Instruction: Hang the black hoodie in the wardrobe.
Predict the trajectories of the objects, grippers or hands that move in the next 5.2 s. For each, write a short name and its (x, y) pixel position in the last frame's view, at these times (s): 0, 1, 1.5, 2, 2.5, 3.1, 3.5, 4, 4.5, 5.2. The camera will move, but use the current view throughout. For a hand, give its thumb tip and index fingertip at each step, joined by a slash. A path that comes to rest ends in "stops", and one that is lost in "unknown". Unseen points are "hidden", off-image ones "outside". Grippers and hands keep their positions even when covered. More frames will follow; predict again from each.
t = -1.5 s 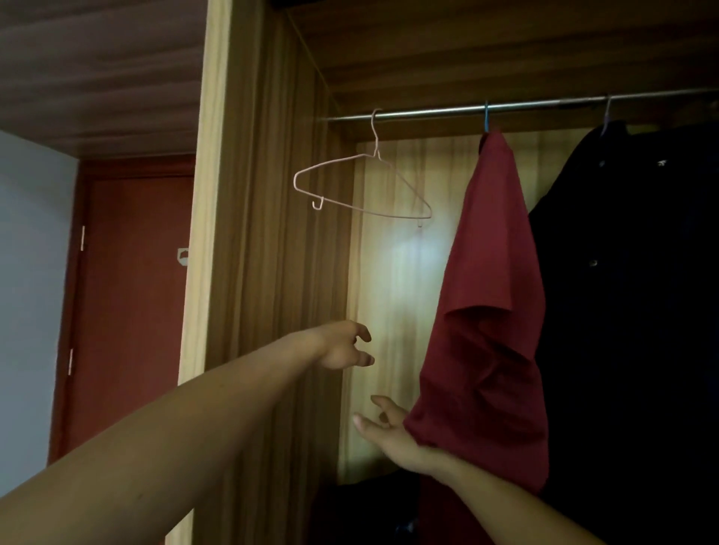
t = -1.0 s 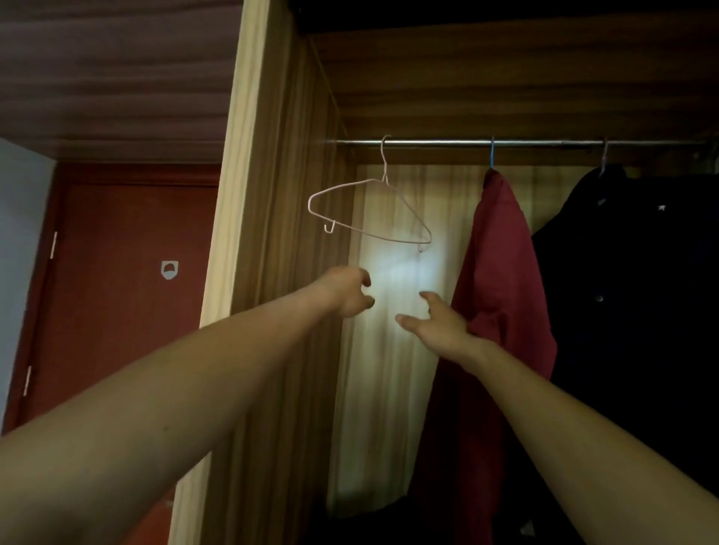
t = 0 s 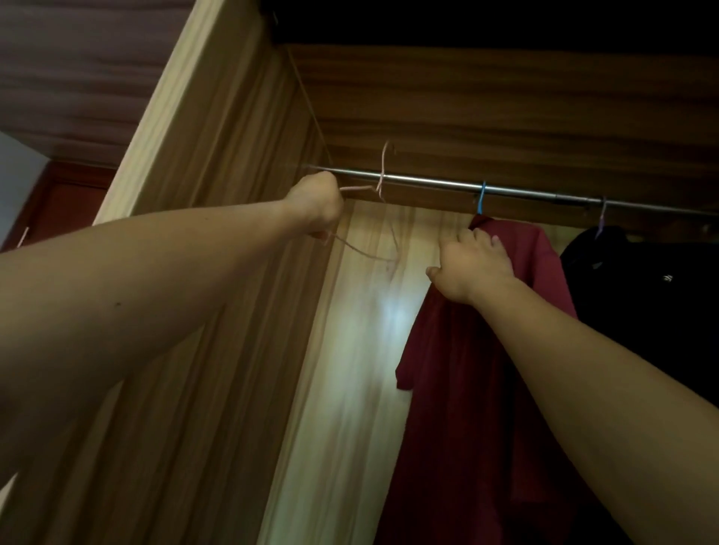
pink wire hanger: (366, 216) (482, 284) (484, 298) (398, 374) (384, 511) outside outside outside outside outside
red T-shirt on a blue hanger: (472, 388) (524, 421) (572, 444) (524, 524) stops
left hand: (329, 201)/(331, 210) (459, 275)/(456, 290) (458, 298)/(456, 307) (387, 448)/(382, 453) (353, 505)/(342, 464) outside outside outside outside outside
right hand: (430, 267)/(445, 243) (604, 264)/(599, 254) (574, 271)/(573, 258) (394, 349)/(399, 355) (390, 474)/(378, 475) outside outside (365, 541)/(362, 537) outside outside/(430, 536)

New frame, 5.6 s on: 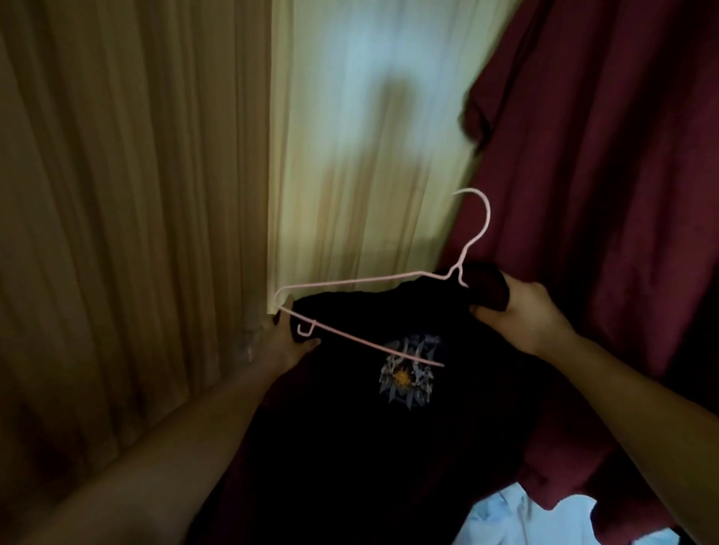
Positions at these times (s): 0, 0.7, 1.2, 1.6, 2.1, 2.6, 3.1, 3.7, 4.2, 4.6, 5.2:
pink wire hanger: (416, 303) (430, 266) (458, 52) outside outside outside outside outside outside outside outside
black and maroon zip hoodie: (371, 427) (400, 400) (519, 316) (654, 126) (607, 110) (556, 135) (507, 102) (483, 41) outside (674, 16) (613, 60)
left hand: (320, 341)/(291, 299) (329, 229)/(311, 224) (433, 119)/(408, 72) outside outside outside outside outside outside outside outside
right hand: (472, 311)/(472, 272) (484, 272)/(491, 234) (484, 125)/(486, 89) outside outside outside outside outside outside outside outside

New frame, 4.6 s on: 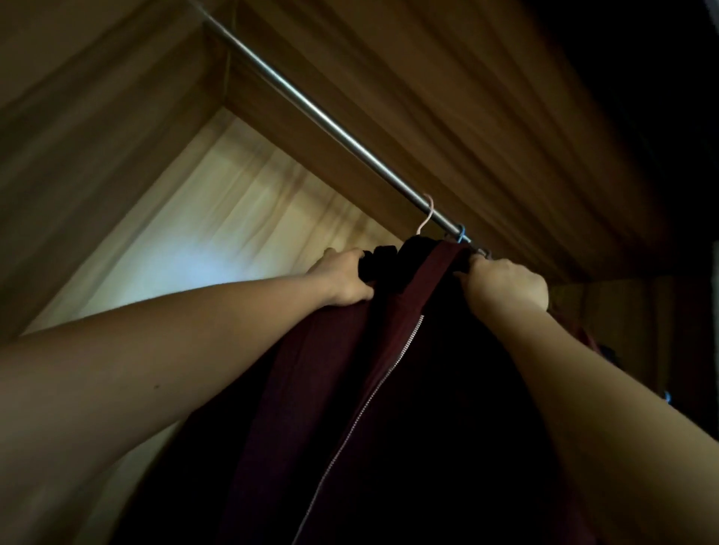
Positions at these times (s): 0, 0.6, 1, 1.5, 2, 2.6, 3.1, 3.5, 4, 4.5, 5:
pink wire hanger: (425, 219) (410, 237) (410, 237) (410, 237) hidden hidden hidden hidden hidden hidden hidden
black and maroon zip hoodie: (388, 410) (355, 436) (345, 495) outside outside outside outside outside hidden hidden hidden
left hand: (371, 294)/(363, 253) (334, 316)/(339, 296) (324, 354)/(316, 294) outside unknown
right hand: (462, 267)/(474, 268) (385, 314)/(381, 305) (356, 385)/(362, 347) outside unknown

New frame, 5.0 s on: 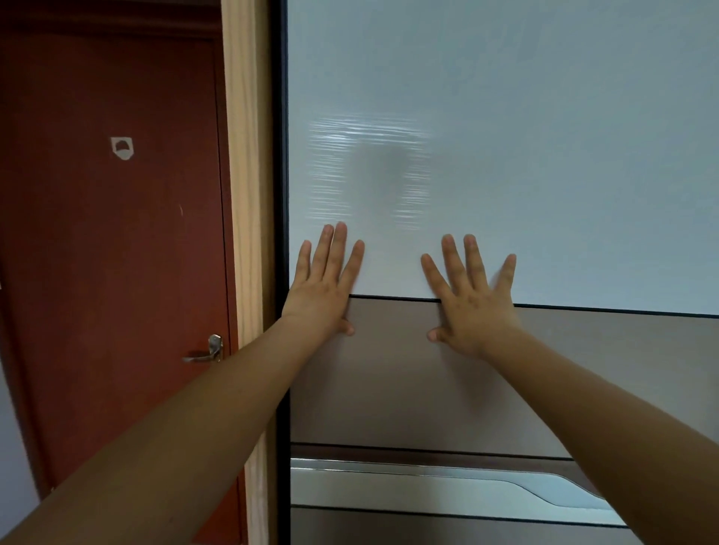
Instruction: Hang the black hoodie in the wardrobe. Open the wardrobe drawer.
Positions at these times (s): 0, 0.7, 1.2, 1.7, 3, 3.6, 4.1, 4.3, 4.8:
white and taupe sliding wardrobe door: (511, 292) (525, 310) (525, 310) hidden hidden hidden hidden hidden hidden
sliding wardrobe door with a white latch: outside outside outside outside outside outside outside outside (647, 317)
left hand: (356, 326)/(352, 238) (686, 475)/(656, 442) outside outside outside outside outside outside outside
right hand: (425, 334)/(433, 253) outside outside outside outside outside outside outside outside

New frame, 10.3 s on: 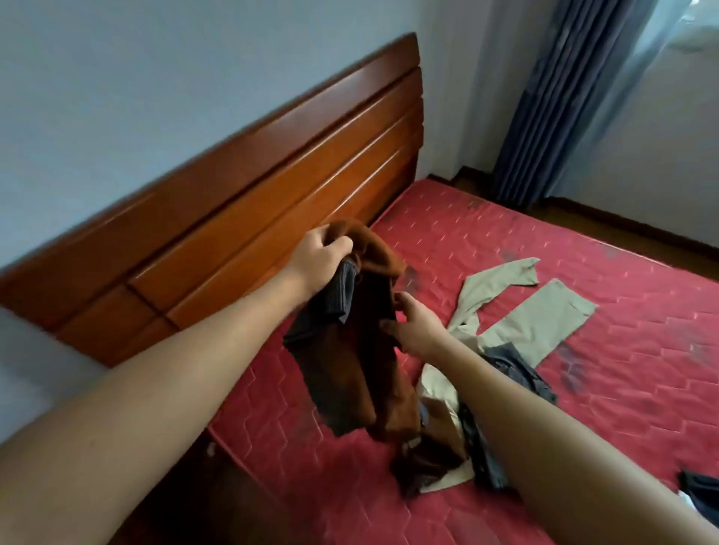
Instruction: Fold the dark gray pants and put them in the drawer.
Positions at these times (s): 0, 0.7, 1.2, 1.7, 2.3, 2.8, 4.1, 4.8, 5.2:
brown fleece garment with gray trim: (357, 337) (308, 392) (308, 392) (346, 394) (338, 386) (338, 386) hidden hidden hidden
light khaki pants: (494, 326) (494, 326) (494, 326) (461, 344) (443, 338) stops
dark gray pants: (511, 388) (511, 388) (513, 407) (517, 403) (505, 409) (634, 393) outside outside outside
left hand: (350, 245)/(355, 249) (448, 420)/(446, 398) (451, 439)/(457, 403) (373, 348)/(376, 336) (487, 451)/(477, 409) (580, 373)/(585, 362) outside outside outside
right hand: (382, 324)/(385, 302) (519, 435)/(531, 426) (491, 449)/(517, 440) (532, 433)/(543, 431) (510, 408)/(514, 406) (634, 345)/(599, 355) outside unknown

